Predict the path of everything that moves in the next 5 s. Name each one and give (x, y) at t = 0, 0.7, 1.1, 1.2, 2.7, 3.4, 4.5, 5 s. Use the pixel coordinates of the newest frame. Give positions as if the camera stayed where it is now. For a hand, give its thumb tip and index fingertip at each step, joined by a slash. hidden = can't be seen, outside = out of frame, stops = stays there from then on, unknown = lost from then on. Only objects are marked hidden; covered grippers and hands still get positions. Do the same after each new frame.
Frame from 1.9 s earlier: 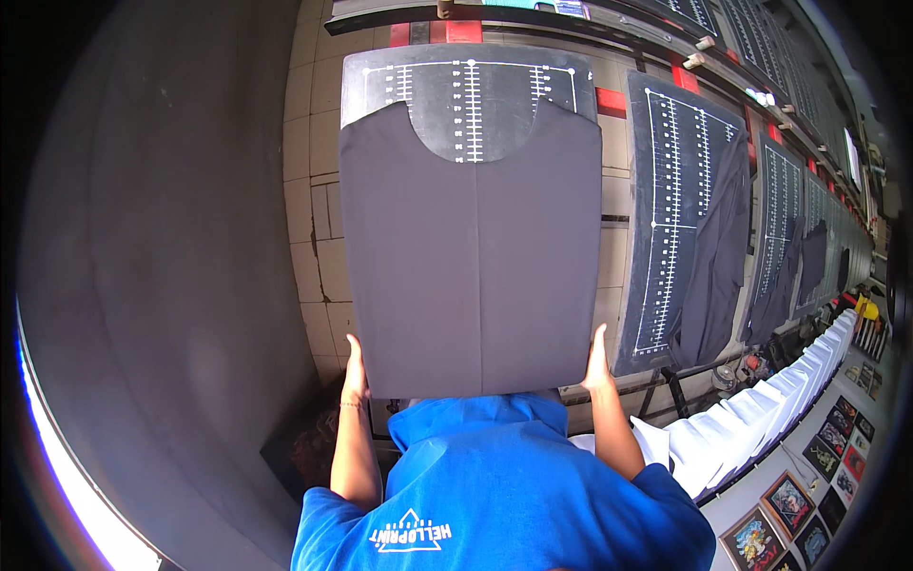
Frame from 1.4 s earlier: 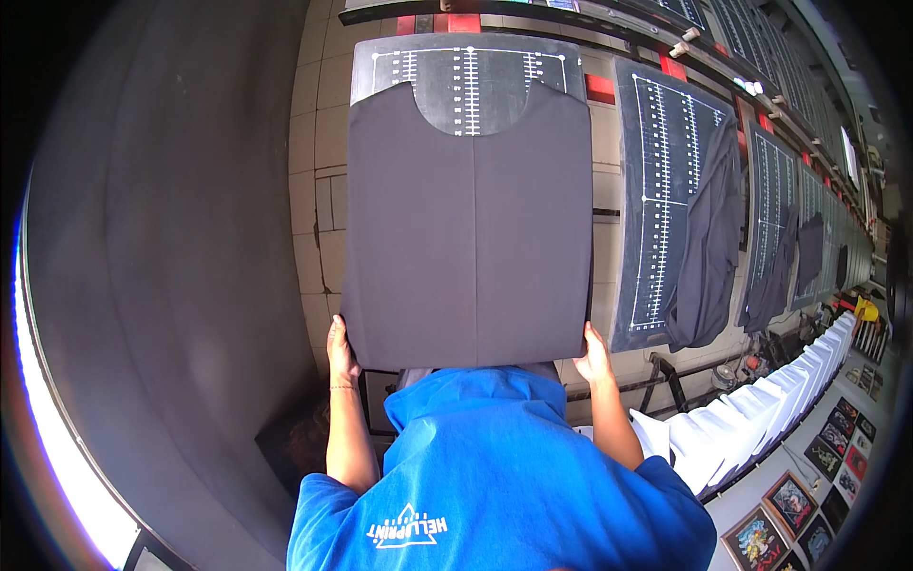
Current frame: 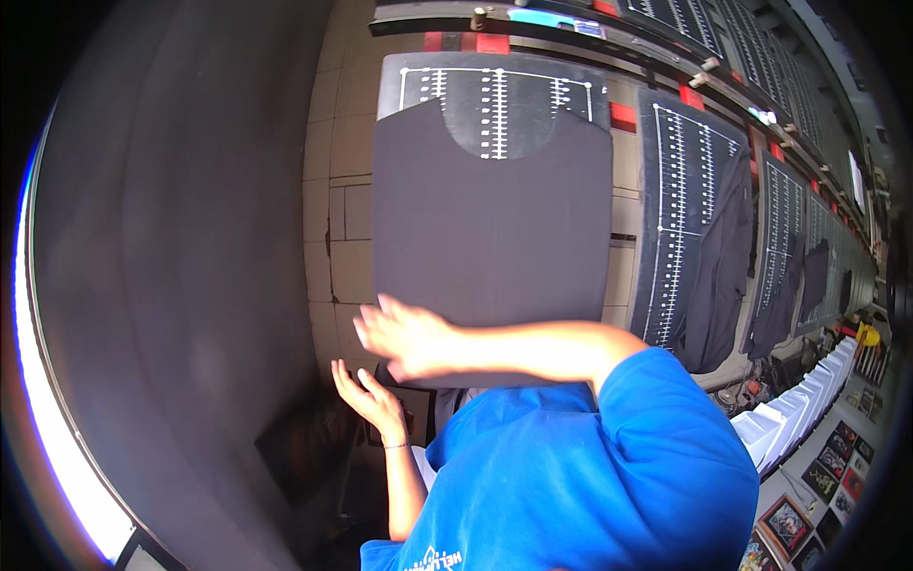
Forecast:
dark grey shirt panel: (718, 271) (718, 271) (718, 271) (715, 273) (816, 329) (735, 218) (687, 270) (661, 282)
left hand: (367, 371)/(346, 361) (540, 311)/(535, 271) (633, 368)/(654, 345) (670, 351)/(686, 334) unknown
right hand: (395, 359)/(369, 318) (541, 400)/(536, 379) (673, 367)/(683, 352) (688, 362)/(693, 353) (789, 516)/(782, 511) (892, 248)/(892, 233) (727, 369)/(728, 346) (710, 365)/(699, 363)

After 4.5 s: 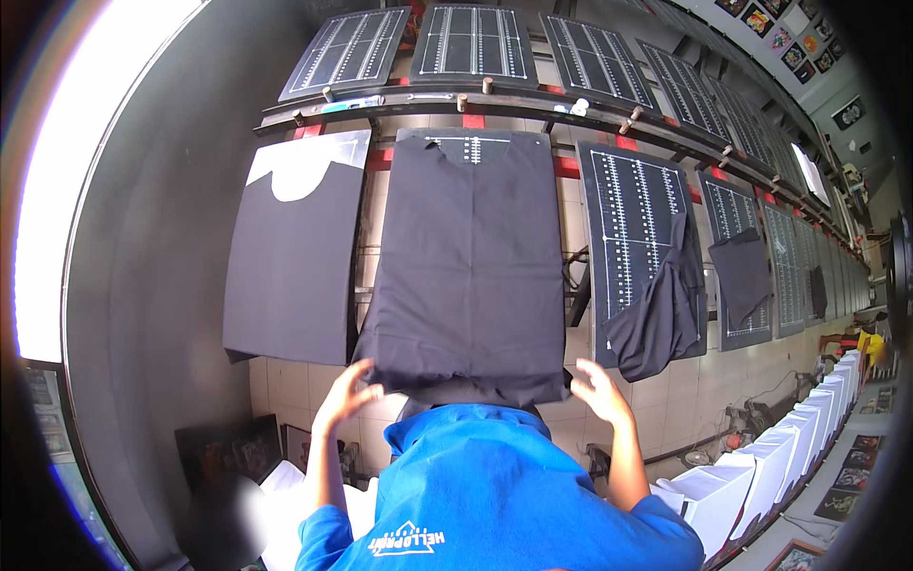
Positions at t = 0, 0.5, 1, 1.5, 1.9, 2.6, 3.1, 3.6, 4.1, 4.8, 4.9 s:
dark grey shirt panel: (471, 271) (475, 299) (470, 282) (472, 284) (471, 282) (473, 265) (471, 271) (469, 291) (471, 274) stops
left hand: (380, 391)/(372, 361) (363, 402)/(362, 416) (408, 230)/(407, 209) (421, 192)/(422, 187) (405, 195)/(402, 191) (414, 166)/(405, 166) (393, 184)/(372, 169) (352, 339)/(369, 341) (351, 357)/(376, 360) (370, 402)/(358, 398) (386, 376)/(361, 366)
right hand: (571, 385)/(580, 362) (582, 396)/(573, 397) (542, 231)/(547, 206) (531, 197)/(534, 192) (542, 194)/(542, 192) (536, 169)/(539, 168) (558, 186)/(575, 169) (575, 363)/(561, 362) (478, 275)/(479, 243) (372, 298)/(364, 257) (418, 373)/(389, 336)

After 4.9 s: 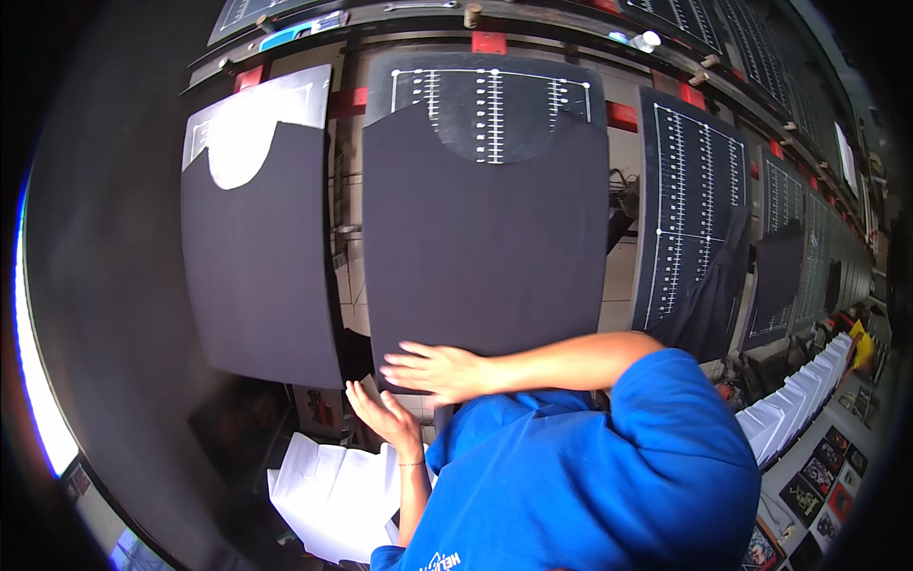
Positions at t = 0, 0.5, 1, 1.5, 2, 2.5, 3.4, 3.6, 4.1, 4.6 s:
dark grey shirt panel: (713, 300) (713, 300) (717, 327) (711, 323) (717, 341) (817, 360) (777, 367) (776, 370) (787, 319) (797, 383)
left hand: (390, 392)/(361, 381) (502, 211)/(478, 169) (585, 394)/(603, 378) (631, 357)/(614, 357) (643, 374)/(642, 369) (821, 416)/(830, 414) (803, 365)/(806, 359) (803, 370)/(806, 361) (752, 346)/(748, 327) (806, 418)/(799, 404)
right hand: (426, 395)/(389, 357) (531, 268)/(536, 219) (633, 360)/(641, 352) (689, 344)/(691, 340) (666, 331)/(667, 320) unknown

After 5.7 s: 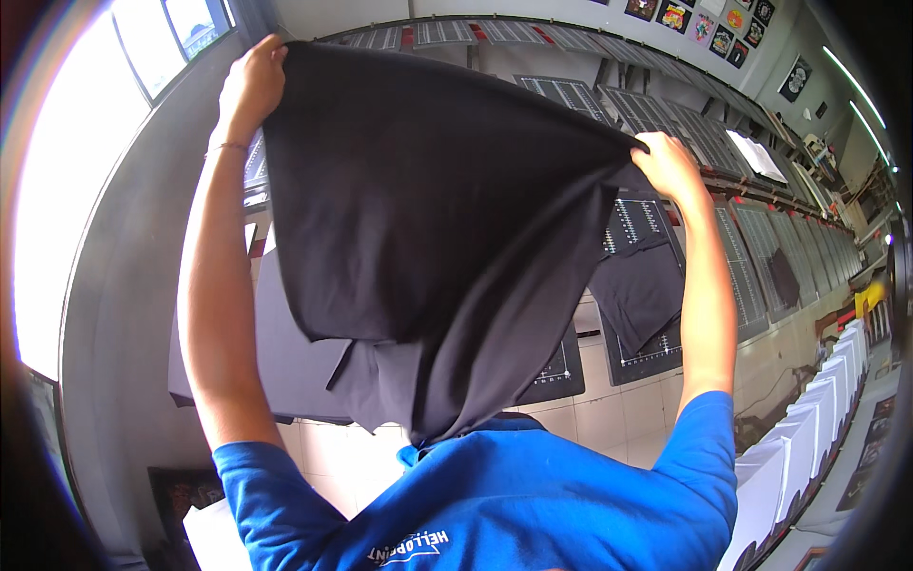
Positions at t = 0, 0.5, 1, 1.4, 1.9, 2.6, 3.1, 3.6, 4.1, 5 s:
dark grey shirt panel: (435, 228) (469, 202) (493, 307) (485, 323) (495, 352) (493, 345) (489, 327) (489, 321) (489, 349) (488, 316)
left hand: (279, 42)/(279, 38) (178, 283)/(184, 274) (408, 417)/(400, 402) (400, 413)/(403, 412) (407, 437)/(404, 438) (432, 251)/(429, 249) (425, 231)/(418, 232) (419, 234)/(411, 227) (396, 401)/(409, 407) (402, 363)/(420, 365)
right hand: (640, 150)/(641, 139) (759, 242)/(754, 217) (607, 409)/(603, 397) (592, 392)/(587, 394) (592, 421)/(599, 420) (532, 241)/(536, 238) (527, 223)/(532, 222) (533, 222)/(541, 213) (598, 393)/(585, 393) (476, 419)/(447, 401)

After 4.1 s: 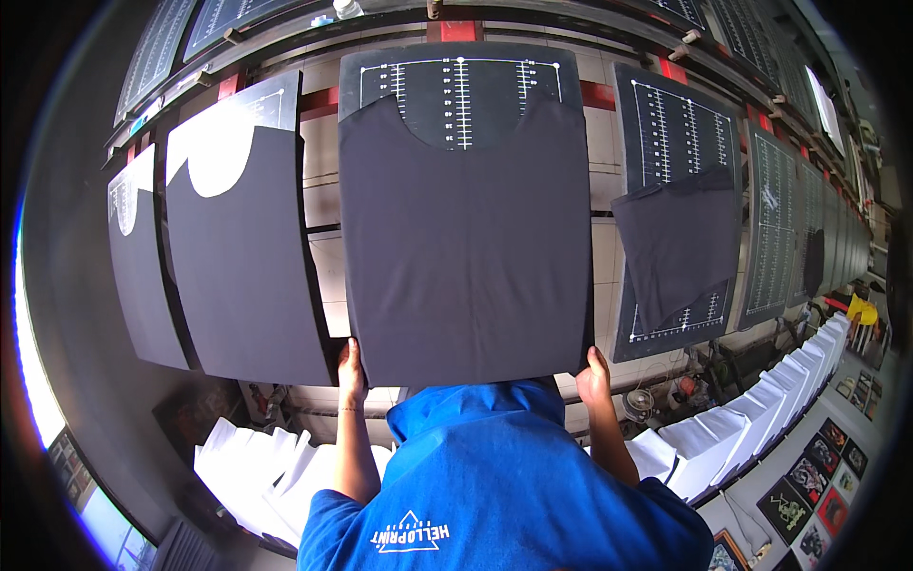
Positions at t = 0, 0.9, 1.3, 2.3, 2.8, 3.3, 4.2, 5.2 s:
dark grey shirt panel: (468, 260) (780, 351) stops
dark grey fabric piece: (679, 243) (679, 243) (679, 243) (679, 243) (665, 222) (664, 235) (733, 257) (790, 308)
dark grey fabric piece: hidden hidden hidden hidden hidden hidden (822, 322) (813, 352)
left hand: (350, 339)/(368, 337) (354, 288)/(379, 280) (361, 379)/(365, 381) (562, 390)/(579, 363) (696, 294)/(705, 268) (715, 257)/(708, 258) (779, 370)/(800, 333) (824, 345)/(819, 345)
right hand: (593, 347)/(577, 339) (440, 392)/(405, 368) (328, 263)/(317, 214) (614, 342)/(612, 332) (711, 257)/(706, 252) (713, 268)/(709, 257) (853, 370)/(860, 350) (836, 334)/(828, 337)

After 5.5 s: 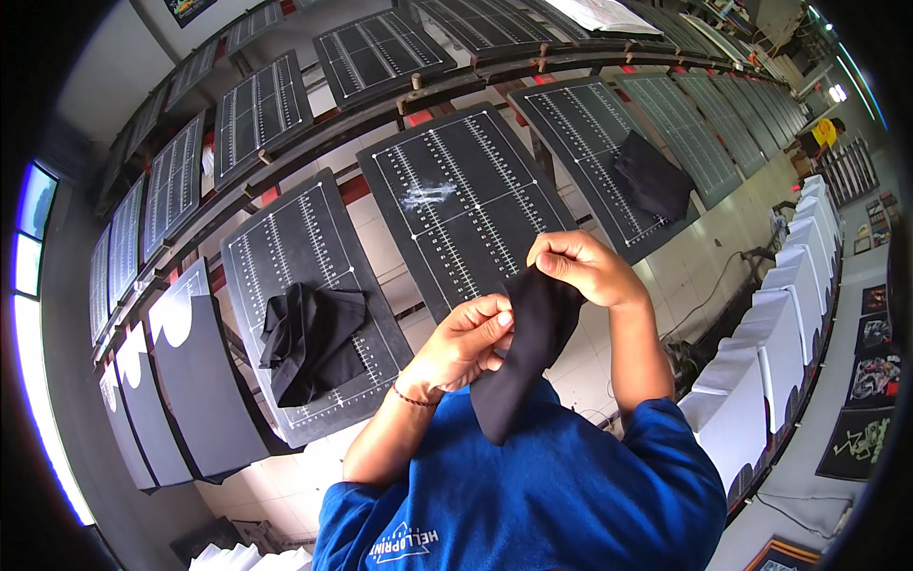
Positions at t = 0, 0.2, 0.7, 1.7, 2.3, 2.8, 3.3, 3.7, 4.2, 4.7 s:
dark grey fabric piece: (310, 340) (310, 340) (310, 340) (310, 340) (310, 340) (310, 340) (310, 340) (273, 350) (163, 419) (123, 483)
dark grey fabric piece: (528, 343) (526, 338) (512, 331) (520, 344) (494, 268) (416, 262) (502, 272) stops
dark grey fabric piece: hidden hidden hidden hidden (701, 231) (684, 126) (652, 39) (500, 137) stops
left hand: (503, 311)/(512, 318) (508, 306)/(513, 311) (497, 286)/(502, 292) (486, 285)/(496, 290) (258, 218)/(280, 203) (216, 251)/(225, 239) (427, 297)/(423, 295) (349, 336)/(347, 334) (247, 355)/(244, 336) (185, 389)/(170, 362)
right hand: (534, 260)/(537, 278) (526, 256)/(531, 274) (505, 253)/(504, 255) (544, 301)/(530, 295) (821, 268)/(815, 256) unknown

